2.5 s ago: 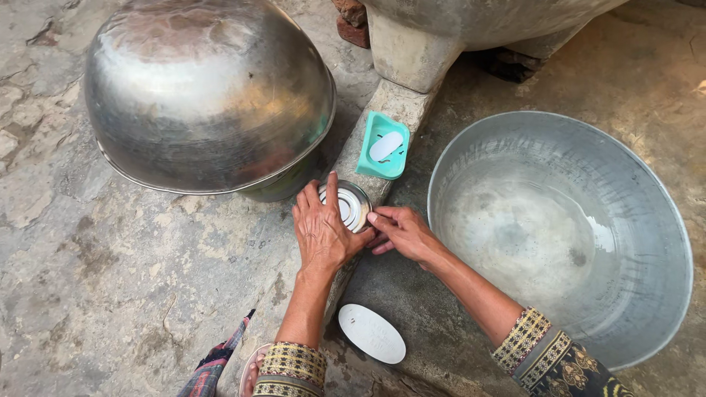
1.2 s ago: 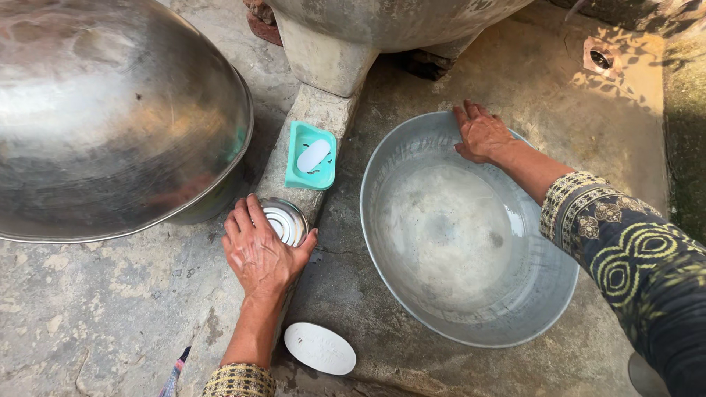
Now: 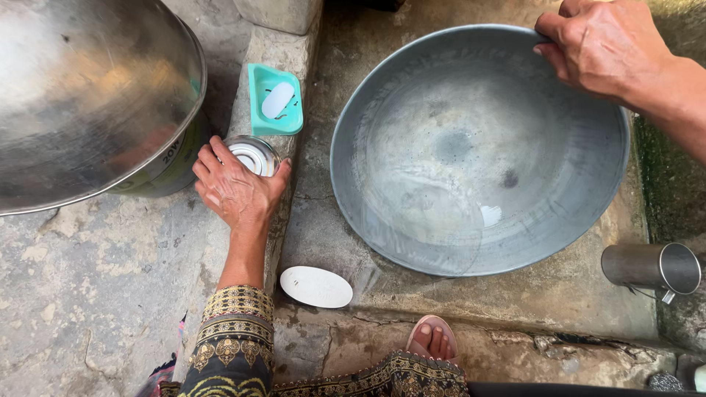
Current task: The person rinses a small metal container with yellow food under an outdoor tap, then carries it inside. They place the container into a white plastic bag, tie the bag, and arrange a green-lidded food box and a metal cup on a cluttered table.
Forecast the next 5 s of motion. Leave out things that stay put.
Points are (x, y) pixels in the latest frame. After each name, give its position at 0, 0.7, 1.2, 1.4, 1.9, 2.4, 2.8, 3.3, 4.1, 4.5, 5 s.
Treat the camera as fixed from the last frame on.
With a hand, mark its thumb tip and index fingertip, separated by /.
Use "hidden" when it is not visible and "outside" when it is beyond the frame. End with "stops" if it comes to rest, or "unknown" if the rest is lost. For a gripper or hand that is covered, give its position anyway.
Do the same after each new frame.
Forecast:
small round steel container: (250, 159) (249, 159) (250, 157) (251, 157) (251, 157) (250, 158) (252, 158) (255, 161) (397, 134) (374, 113) (395, 52)
wide grey metal basin: (479, 151) (487, 146) (472, 158) (471, 154) (464, 111) (422, 105) (421, 69) (433, 77) stops
left hand: (286, 165)/(215, 138) (288, 164)/(211, 137) (288, 165)/(213, 139) (288, 165)/(211, 137) (288, 162)/(210, 135) (285, 161)/(209, 137) (287, 163)/(213, 135) (289, 186)/(218, 132) (434, 182)/(379, 43) (354, 78)/(355, 96) outside/(375, 24)
right hand: (544, 43)/(555, 34) (526, 57)/(511, 17) (487, 68)/(451, 25) (479, 64)/(444, 19) outside outside (435, 40)/(433, 25) (459, 100)/(457, 84) (410, 126)/(381, 127) (391, 90)/(368, 107) (430, 29)/(406, 68)

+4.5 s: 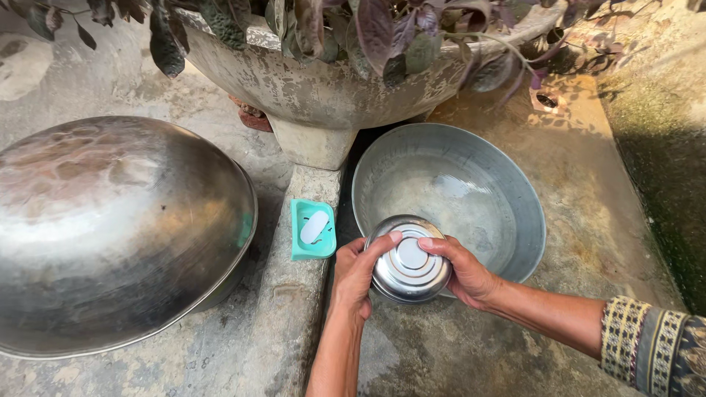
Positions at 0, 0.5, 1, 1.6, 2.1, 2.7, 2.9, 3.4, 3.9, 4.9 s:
small round steel container: (409, 258) (428, 218) outside hidden hidden hidden hidden hidden hidden hidden
left hand: (393, 236)/(390, 240) (415, 182)/(410, 196) unknown
right hand: (424, 240)/(401, 248) (456, 200)/(435, 222) outside/(640, 260) unknown

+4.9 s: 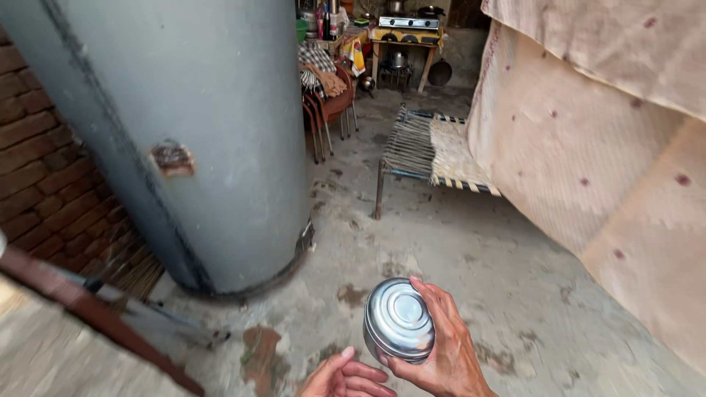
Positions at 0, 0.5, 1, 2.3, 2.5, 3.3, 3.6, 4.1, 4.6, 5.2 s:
small round steel container: (399, 320) (370, 139) (367, 81) (384, 31) (388, 24) (383, 6) (379, 3) outside outside (349, 3)
white plastic bag: hidden hidden hidden (339, 17) (339, 17) (339, 17) (339, 17) (336, 12) outside (348, 4)
left hand: (348, 346)/(382, 377) (345, 196)/(336, 196) (352, 102)/(356, 111) (380, 30)/(380, 39) (384, 23)/(383, 34) (364, 15)/(361, 15) (358, 15)/(354, 12) (341, 21)/(338, 18) (347, 1)/outside (342, 9)/(341, 6)
right hand: (387, 355)/(414, 277) (365, 158)/(380, 122) (362, 93)/(376, 71) (381, 35)/(388, 23) (385, 28)/(391, 17) (381, 11)/(386, 1) (378, 8)/outside (369, 2)/outside outside (353, 7)/(346, 0)

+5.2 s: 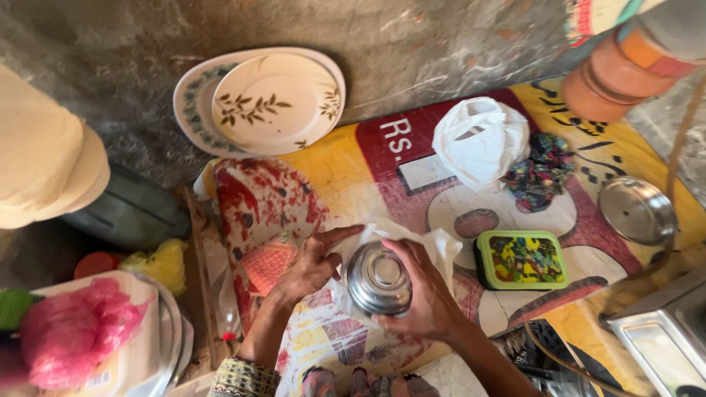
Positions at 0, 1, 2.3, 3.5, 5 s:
small round steel container: (378, 278) (357, 240) (371, 248) hidden hidden
white plastic bag: (392, 265) (374, 238) (371, 241) (406, 220) (417, 240)
pink patterned cloth bundle: (268, 265) (268, 265) (274, 264) (391, 242) (401, 236)
left hand: (332, 261)/(361, 229) (330, 228)/(336, 207) (282, 270)/(243, 268) (378, 238)/(379, 235) (351, 216)/(366, 203)
right hand: (378, 318)/(388, 238) (356, 264)/(357, 224) (399, 229)/(401, 196) (444, 201)/(441, 170) (472, 202)/(452, 161)

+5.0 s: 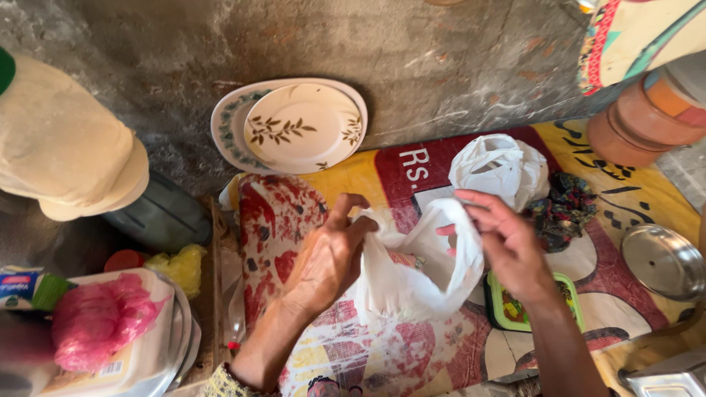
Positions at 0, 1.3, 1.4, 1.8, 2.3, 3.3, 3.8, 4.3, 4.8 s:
white plastic bag: (417, 268) (411, 277) (410, 280) (405, 285) (413, 278) (403, 274) (398, 288) stops
left hand: (356, 239)/(372, 227) (362, 312)/(374, 289) (362, 320)/(372, 313) (363, 333)/(367, 332) (393, 244)/(391, 236) (387, 309)/(414, 302) (357, 313)/(385, 273) (351, 283)/(354, 275) (378, 280)/(372, 272)
right hand: (476, 236)/(458, 194) (454, 211)/(442, 204) (452, 218)/(441, 210) (445, 216)/(434, 207) (465, 224)/(451, 228) (443, 230)/(435, 222) (396, 289)/(406, 250) (402, 274)/(412, 254) (403, 274)/(412, 256)

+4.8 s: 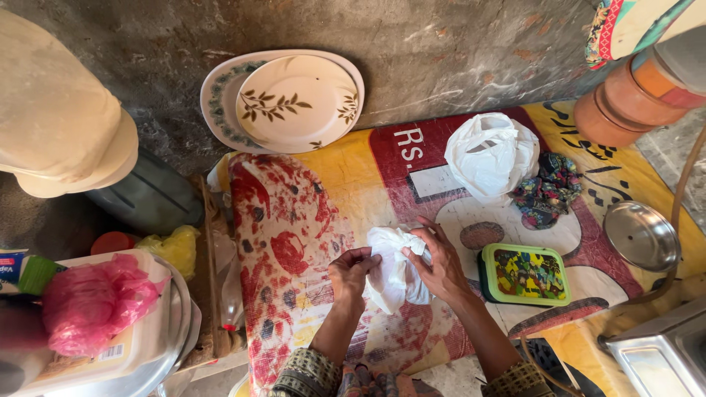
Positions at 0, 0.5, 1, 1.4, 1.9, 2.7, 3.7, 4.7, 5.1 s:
white plastic bag: (397, 268) (393, 266) (392, 267) (390, 266) (420, 263) (500, 252) (415, 248) (325, 218) (320, 215)
white plastic bag: (492, 154) (492, 154) (492, 154) (492, 154) (492, 154) (525, 126) (342, 198) (332, 257) (342, 240)
left hand: (377, 257)/(371, 251) (357, 253)/(355, 246) (320, 233)/(328, 242) (293, 277)/(259, 240) (388, 198)/(379, 197) (500, 96)/(508, 85) (319, 253)/(330, 215) (346, 283)/(336, 253) (334, 252)/(305, 229)
right hand: (405, 250)/(413, 233) (404, 246)/(412, 231) (406, 251)/(413, 228) (383, 284)/(406, 223) (440, 261)/(441, 234) (526, 273)/(525, 249) (442, 225)/(436, 199) (341, 190)/(347, 184) (324, 208)/(326, 199)

